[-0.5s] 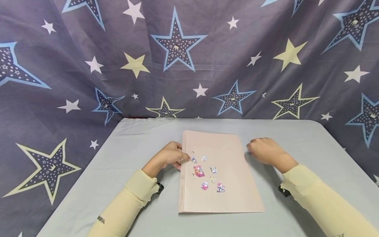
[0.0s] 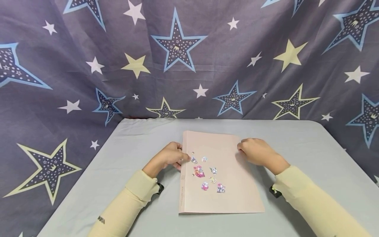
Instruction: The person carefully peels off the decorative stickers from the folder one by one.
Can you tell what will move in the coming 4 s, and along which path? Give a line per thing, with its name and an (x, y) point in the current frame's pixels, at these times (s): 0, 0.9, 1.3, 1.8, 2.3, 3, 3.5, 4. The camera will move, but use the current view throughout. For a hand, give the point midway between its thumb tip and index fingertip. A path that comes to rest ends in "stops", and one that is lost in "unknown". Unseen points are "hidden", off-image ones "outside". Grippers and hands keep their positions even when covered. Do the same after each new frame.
right hand: (237, 151) (220, 158) (215, 163) (211, 167) stops

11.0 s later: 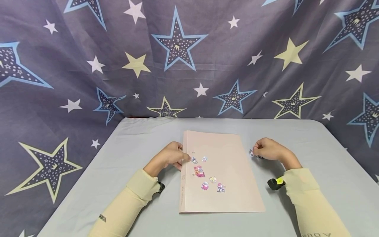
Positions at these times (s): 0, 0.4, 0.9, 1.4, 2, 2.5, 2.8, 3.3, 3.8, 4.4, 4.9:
right hand: (250, 152) (251, 152) (250, 151) (241, 151) (230, 157) (219, 168) (217, 172) (211, 179) (211, 179) (207, 181) (207, 181)

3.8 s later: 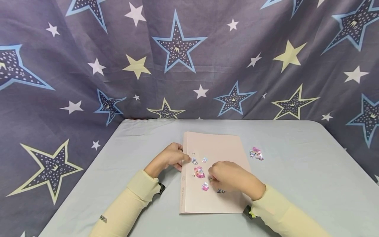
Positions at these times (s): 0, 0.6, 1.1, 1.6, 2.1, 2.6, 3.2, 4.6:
right hand: (211, 180) (207, 181) (207, 182) (206, 181) (208, 181) (209, 180) (209, 180) (215, 171)

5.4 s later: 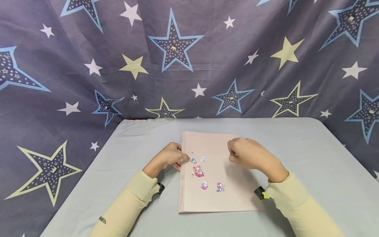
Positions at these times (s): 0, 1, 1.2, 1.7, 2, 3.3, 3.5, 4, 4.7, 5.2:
right hand: (230, 155) (256, 143) (258, 145) (255, 151) (253, 151) (244, 151) (239, 154) (229, 161) (218, 176) (216, 181)

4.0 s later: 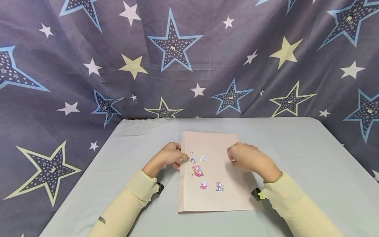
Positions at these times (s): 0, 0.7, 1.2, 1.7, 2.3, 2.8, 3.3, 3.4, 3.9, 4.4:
right hand: (228, 161) (218, 176) (215, 181) stops

